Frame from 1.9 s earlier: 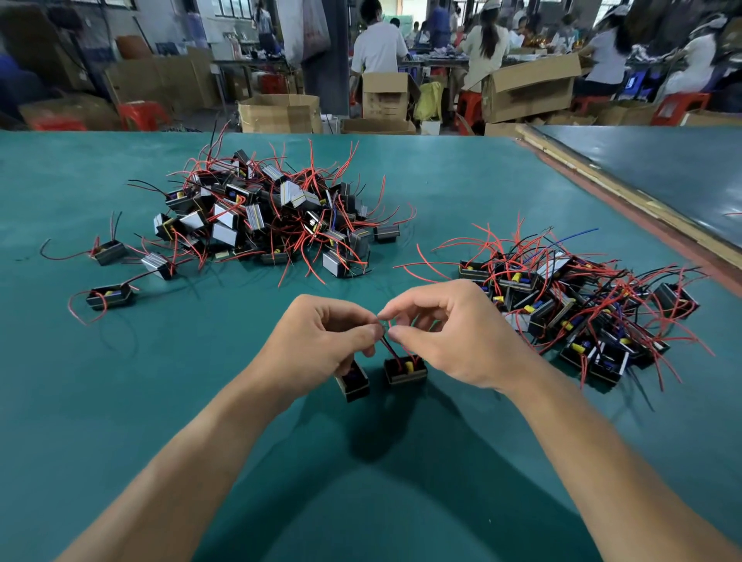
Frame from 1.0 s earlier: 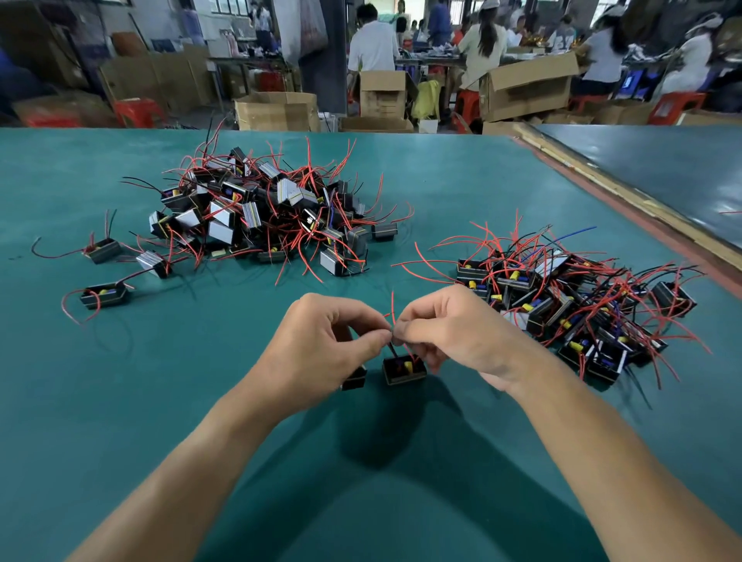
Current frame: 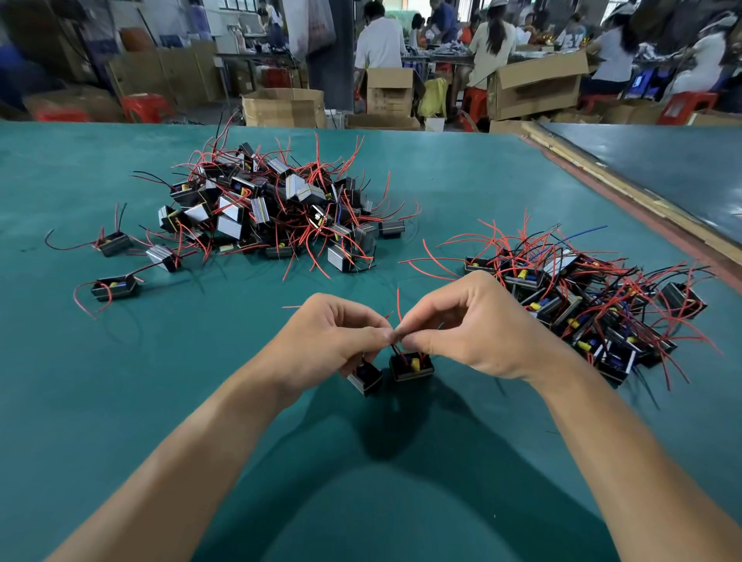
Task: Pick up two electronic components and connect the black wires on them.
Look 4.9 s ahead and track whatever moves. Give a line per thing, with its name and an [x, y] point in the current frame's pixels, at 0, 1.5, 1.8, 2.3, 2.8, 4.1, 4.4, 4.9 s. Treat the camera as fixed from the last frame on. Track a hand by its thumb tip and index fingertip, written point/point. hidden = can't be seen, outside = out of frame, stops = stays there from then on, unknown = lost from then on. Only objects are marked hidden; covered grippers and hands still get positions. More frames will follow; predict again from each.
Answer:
black wired module with blue capacitor: [365, 377] [368, 377] [368, 373] [367, 370] hidden [371, 368] [372, 369] [379, 366]
left hand: [388, 335]/[388, 351] [397, 341]/[397, 340] [398, 341]/[400, 341] [392, 337]/[393, 341] [397, 335]/[398, 343] [388, 342]/[393, 349] [390, 343]/[395, 352] [410, 341]/[410, 342]
right hand: [400, 343]/[396, 335] [388, 315]/[414, 355] [386, 311]/[410, 344] [399, 329]/[393, 333] [399, 337]/[404, 349] [399, 348]/[388, 339] [392, 348]/[391, 342] [396, 334]/[413, 346]

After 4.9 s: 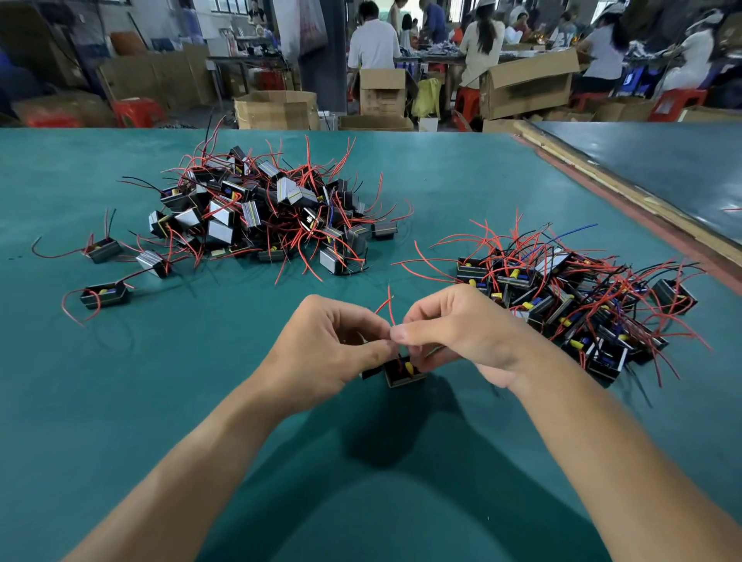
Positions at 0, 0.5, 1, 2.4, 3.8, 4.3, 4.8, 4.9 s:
black wired module with blue capacitor: [371, 370] [360, 371] [361, 371] [352, 371] [360, 372] stops
black wired module with yellow part: [405, 372] [402, 368] [403, 368] [401, 368] [403, 369] [402, 370] [407, 357] [406, 356]
left hand: [401, 344]/[401, 345] [378, 334]/[380, 344] [381, 334]/[382, 345] [377, 328]/[380, 340] [370, 338]/[374, 323] [354, 320]/[339, 315] [360, 313]/[351, 324] [368, 316]/[357, 329]
right hand: [387, 337]/[405, 349] [389, 329]/[375, 325] [387, 330]/[377, 330] [379, 336]/[388, 342] [396, 343]/[388, 318] [400, 349]/[383, 328] [396, 319]/[400, 333] [404, 318]/[403, 327]

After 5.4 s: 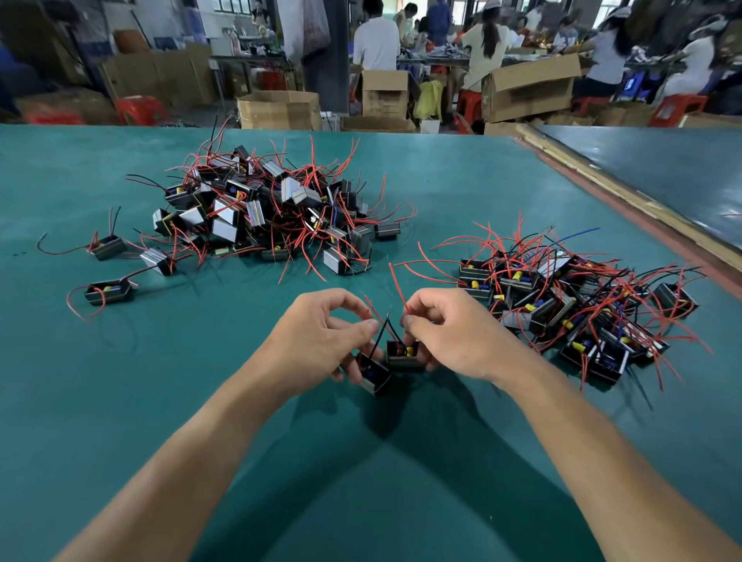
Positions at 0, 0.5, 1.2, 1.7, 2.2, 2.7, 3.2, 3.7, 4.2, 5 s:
black wired module with blue capacitor: [371, 374] [374, 380] [375, 386] [374, 386] [375, 386] [372, 385] [370, 387] [371, 387] [374, 386] [369, 391]
black wired module with yellow part: [405, 357] [408, 366] [410, 373] stops
left hand: [375, 321]/[367, 324] [376, 315]/[374, 323] [385, 327]/[358, 319] [378, 334]/[367, 332] [388, 345]/[378, 333] [395, 334]/[388, 336] [393, 357]/[397, 353] [393, 350]/[390, 350] stops
right hand: [404, 318]/[404, 331] [400, 319]/[399, 324] [386, 320]/[387, 330] [387, 321]/[391, 330] [385, 329]/[392, 327] [390, 322]/[384, 327] [386, 337]/[363, 329] [384, 326]/[392, 338] [390, 324]/[389, 323] [380, 330]/[391, 337]

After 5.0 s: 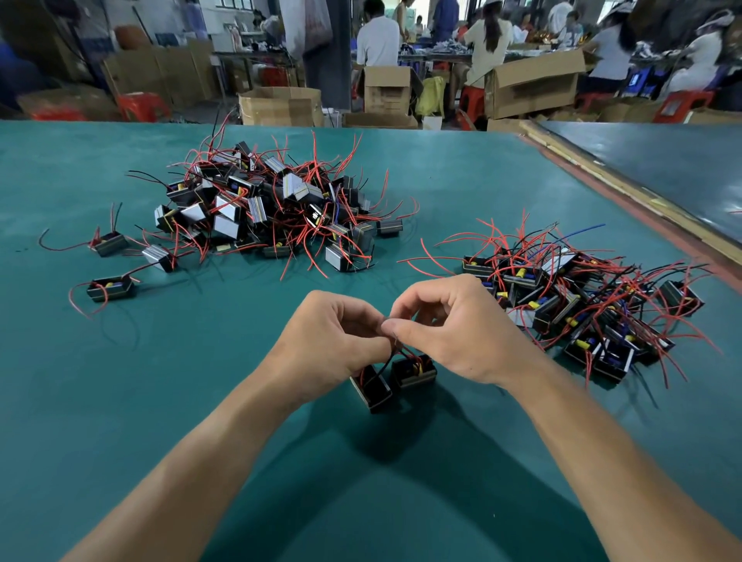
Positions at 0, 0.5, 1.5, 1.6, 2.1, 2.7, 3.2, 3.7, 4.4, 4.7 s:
black wired module with blue capacitor: [371, 388] [371, 384] [364, 392] [363, 394] [367, 398] [367, 396] [365, 397] [365, 397] [369, 405] [365, 393]
black wired module with yellow part: [414, 372] [415, 371] [415, 377] [416, 377] [415, 378] [415, 379] [416, 379] [414, 377] [422, 388] [418, 377]
left hand: [392, 344]/[393, 346] [397, 335]/[398, 341] [404, 362]/[399, 359] [404, 367]/[396, 366] [405, 358]/[395, 359] [403, 344]/[394, 350] [401, 351]/[400, 355] [395, 345]/[394, 351] [401, 354]/[404, 362] [395, 340]/[392, 346]
right hand: [382, 327]/[393, 334] [394, 319]/[404, 330] [396, 342]/[392, 332] [394, 346]/[387, 333] [398, 338]/[403, 343] [397, 326]/[402, 339] [392, 323]/[401, 338] [398, 334]/[392, 331] [409, 349]/[417, 364] [406, 346]/[402, 342]

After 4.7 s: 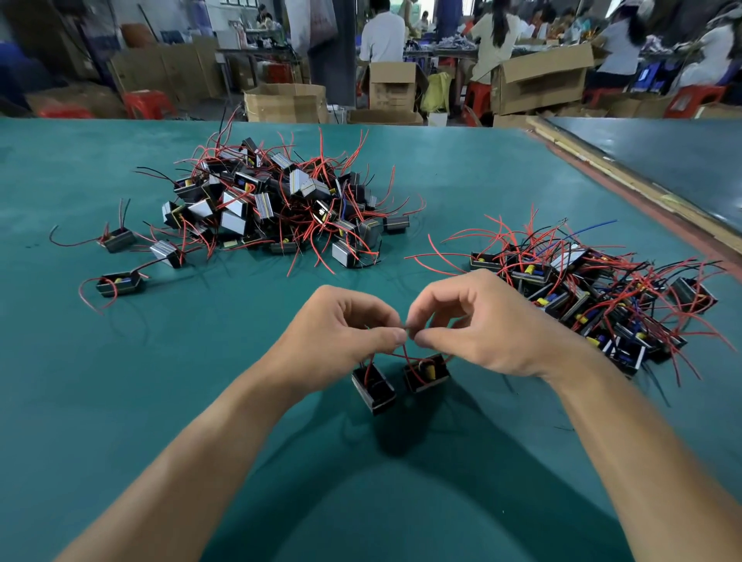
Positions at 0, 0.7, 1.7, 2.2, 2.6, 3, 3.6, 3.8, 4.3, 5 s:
black wired module with blue capacitor: [373, 388] [371, 393] [373, 384] [382, 398] [381, 399] [376, 388] [366, 375] [368, 376] [369, 362] [458, 208]
black wired module with yellow part: [427, 373] [429, 378] [425, 370] [429, 381] [428, 378] [425, 370] [411, 353] [412, 354] [402, 352] [493, 210]
left hand: [403, 336]/[401, 342] [406, 353]/[408, 356] [399, 325]/[401, 334] [410, 340]/[419, 345] [409, 340]/[412, 347] [402, 322]/[399, 328] [366, 298]/[370, 310] [366, 299]/[368, 308] [363, 294]/[363, 303] [284, 251]/[290, 268]
right hand: [414, 342]/[411, 338] [406, 348]/[413, 353] [403, 319]/[403, 323] [418, 337]/[432, 350] [427, 332]/[431, 357] [445, 285]/[468, 317] [418, 320]/[416, 328] [403, 331]/[448, 350] [362, 383]/[387, 348] [460, 228]/[476, 213]

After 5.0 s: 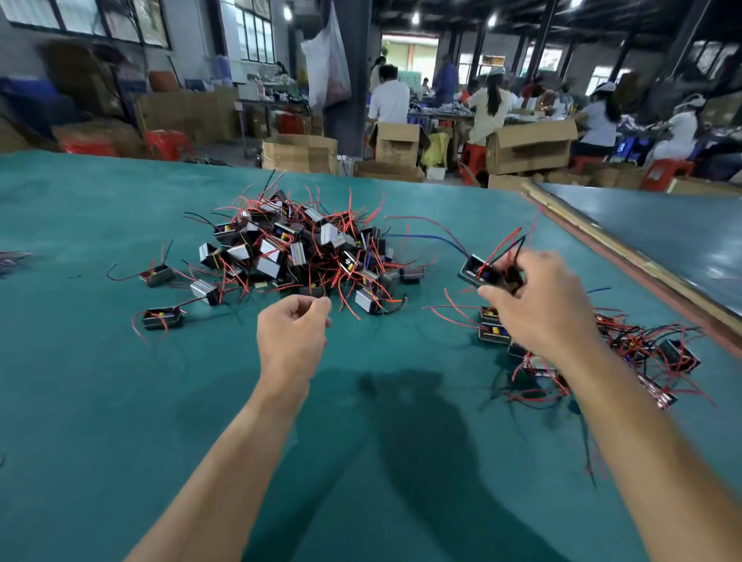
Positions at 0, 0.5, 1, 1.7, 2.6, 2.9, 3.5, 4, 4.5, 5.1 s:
black wired module with blue capacitor: [478, 272] [474, 308] stops
black wired module with yellow part: [508, 276] [499, 310] stops
silver-sided module with long wires: [368, 301] [368, 301] [368, 318] [370, 351] [369, 361] [381, 383] [376, 417] [398, 421] [392, 434] [386, 434]
black module with yellow part and red wires: hidden hidden hidden hidden [372, 287] [419, 261] [428, 384] [454, 427] [455, 427] [459, 432]
left hand: [323, 299]/[329, 315] [342, 319]/[346, 328] [334, 334]/[330, 319] [354, 310]/[361, 328] [359, 356]/[349, 326] [372, 351]/[372, 347] [390, 366]/[386, 366] [397, 395]/[384, 370] [388, 376]/[400, 372] [407, 367]/[393, 355]
right hand: [478, 288]/[492, 277] [358, 247]/[380, 277] [358, 296]/[363, 278] [368, 338]/[360, 326] [385, 291]/[386, 280] [434, 274]/[439, 263] [421, 360]/[434, 354] [428, 397]/[454, 407] [432, 390]/[449, 395] [443, 394]/[463, 399]

